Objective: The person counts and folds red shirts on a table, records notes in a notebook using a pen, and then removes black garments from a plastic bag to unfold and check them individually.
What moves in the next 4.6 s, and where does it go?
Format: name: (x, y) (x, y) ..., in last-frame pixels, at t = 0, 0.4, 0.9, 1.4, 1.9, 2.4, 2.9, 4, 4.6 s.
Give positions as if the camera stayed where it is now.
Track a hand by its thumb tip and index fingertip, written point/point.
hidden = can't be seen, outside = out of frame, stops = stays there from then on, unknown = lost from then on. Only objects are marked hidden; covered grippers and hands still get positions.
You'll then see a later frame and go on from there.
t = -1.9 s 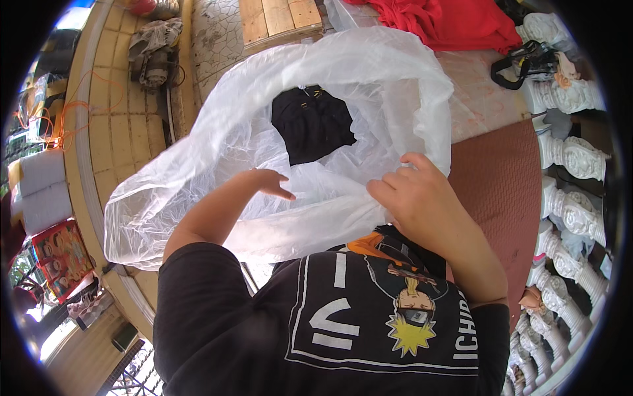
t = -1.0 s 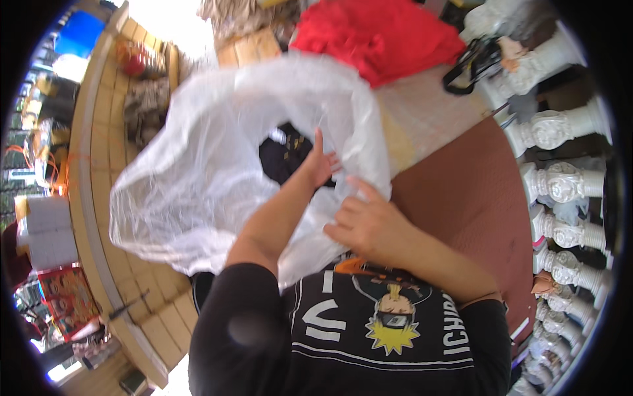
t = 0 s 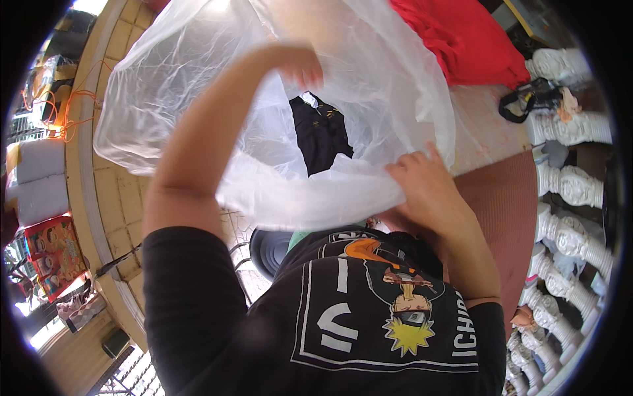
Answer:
large translucent plastic bag: (277, 129) (267, 127) (271, 135) (291, 154) (258, 123) (284, 130) (251, 142) (251, 142) (304, 171)
stack of black garments: (321, 134) (321, 134) (321, 134) (321, 134) (321, 134) (332, 150) (323, 131) hidden hidden
left hand: (318, 107)/(306, 102) (289, 124)/(289, 100) (314, 169)/(312, 155) (302, 95)/(296, 90) (320, 136)/(315, 122) (328, 154)/(305, 129) (309, 125)/(305, 117) (302, 143)/(302, 139) (280, 139)/(281, 132)
right hand: (391, 202)/(388, 174) (341, 150)/(337, 127) (335, 168)/(331, 157) (345, 144)/(344, 130) (329, 166)/(339, 156) (334, 165)/(349, 159) (357, 126)/(368, 121) (342, 160)/(342, 158) (349, 188)/(350, 187)

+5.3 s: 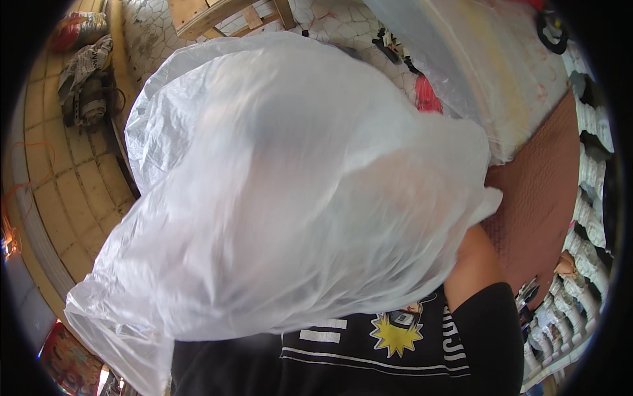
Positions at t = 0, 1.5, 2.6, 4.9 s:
large translucent plastic bag: (287, 198) (258, 100) (280, 159) (244, 89)
left hand: (258, 116)/(253, 93) outside (258, 66)/(255, 62) (355, 134)/(351, 126)
right hand: (355, 183)/(352, 159) (387, 118)/(393, 106) (354, 187)/(354, 164) (368, 82)/(356, 84)

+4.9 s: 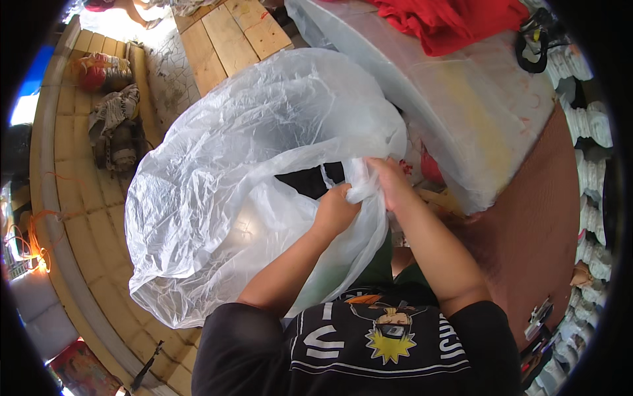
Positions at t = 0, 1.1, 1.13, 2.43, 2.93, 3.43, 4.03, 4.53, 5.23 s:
large translucent plastic bag: (267, 168) (273, 158) (270, 156) (319, 183) (303, 182) (291, 181) (315, 198) (300, 199) (325, 144)
left hand: (360, 199)/(357, 191) (249, 50)/(261, 52) (250, 59)/(256, 64) (296, 178)/(297, 159) (342, 107)/(331, 81) (323, 200)/(342, 188) (296, 225)/(302, 214) (312, 231)/(316, 212) (360, 186)/(361, 158)
right hand: (366, 156)/(357, 157) (383, 135)/(374, 139) (381, 134)/(372, 139) (389, 167)/(390, 154) (369, 234)/(365, 217) (373, 181)/(357, 167) (377, 209)/(373, 197) (364, 238)/(358, 213) (526, 221)/(531, 200)

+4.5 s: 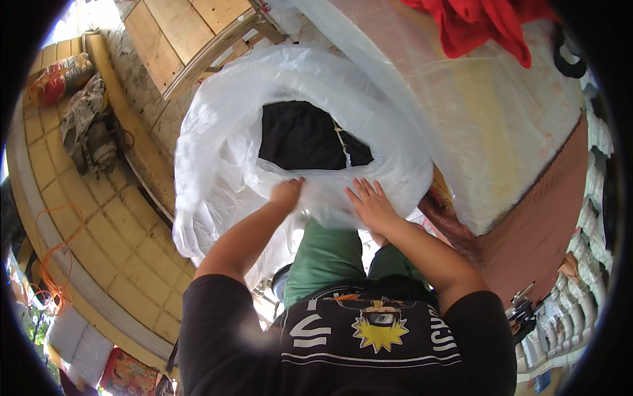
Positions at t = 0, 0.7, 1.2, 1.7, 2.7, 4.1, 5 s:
large translucent plastic bag: (287, 173) (300, 141) (345, 181) (302, 180) (267, 177) (233, 164) (299, 136)
yellow thread snips: hidden (541, 321) (524, 284) (535, 291) (399, 185) (345, 148) (388, 166)
left hand: (302, 204)/(305, 183) (346, 180)/(348, 145) (397, 224)/(400, 192) (390, 222)/(390, 191) (348, 222)/(341, 170) (321, 170)/(321, 159) (311, 144)/(306, 114)
right hand: (355, 212)/(348, 188) (517, 244)/(529, 221) (515, 284)/(515, 283) (531, 288)/(531, 286) (394, 187)/(400, 175) (365, 137)/(359, 129) (394, 171)/(388, 159)

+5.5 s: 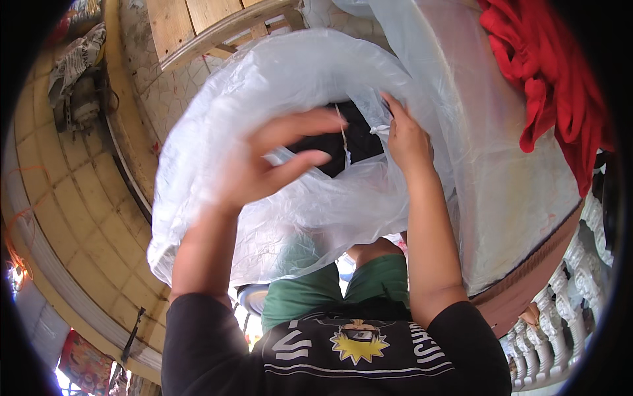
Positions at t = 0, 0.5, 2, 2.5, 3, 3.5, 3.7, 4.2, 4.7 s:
large translucent plastic bag: (297, 178) (298, 170) (267, 168) (267, 168) (267, 168) (274, 194) (267, 186) (255, 145) (255, 145)
stack of black garments: (338, 141) (338, 141) (338, 141) (338, 141) (338, 141) (338, 141) (338, 141) (318, 159) (349, 284)
yellow thread snips: (387, 104) (377, 98) (354, 137) (346, 132) (348, 149) (338, 219) (340, 217) (347, 185) (376, 221)
pale fabric tie strip: (344, 137) (344, 137) (341, 137) (342, 142) (348, 168) (348, 168) (348, 168) hidden hidden
left hand: (319, 160)/(322, 114) (262, 98)/(256, 82) (341, 123)/(345, 130) (341, 124)/(346, 130) (318, 86)/(325, 86) (299, 219)/(299, 207) (308, 187)/(303, 171) (284, 168)/(281, 159) (309, 313)/(300, 297)
right hand: (393, 122)/(386, 108) (382, 98)/(382, 91) (348, 143)/(353, 136) (341, 138)/(344, 134) (346, 152)/(352, 146) (348, 220)/(348, 217) (350, 219)/(348, 216) (350, 195)/(349, 180) (371, 222)/(373, 207)

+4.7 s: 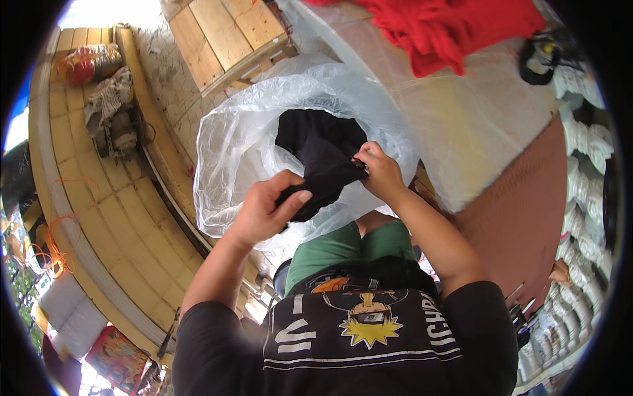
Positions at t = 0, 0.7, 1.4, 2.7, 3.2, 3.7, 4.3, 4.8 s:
stack of black garments: (321, 158) (548, 245) (513, 232) (531, 243) (520, 229) (514, 210) stops
yellow thread snips: (359, 163) (513, 318) (528, 267) (539, 274) stops
left hand: (308, 196)/(303, 189) (490, 247)/(509, 252) (523, 192)/(532, 184) (537, 204)/(539, 203) (531, 176)/(533, 172) (516, 170)/(523, 147) (491, 179)/(505, 153) (509, 177)/(523, 154)
right hand: (361, 171)/(358, 157) (514, 315)/(529, 307) (527, 261)/(528, 261) (534, 280)/(536, 277) (529, 276)/(529, 272) (527, 252)/(538, 250) unknown

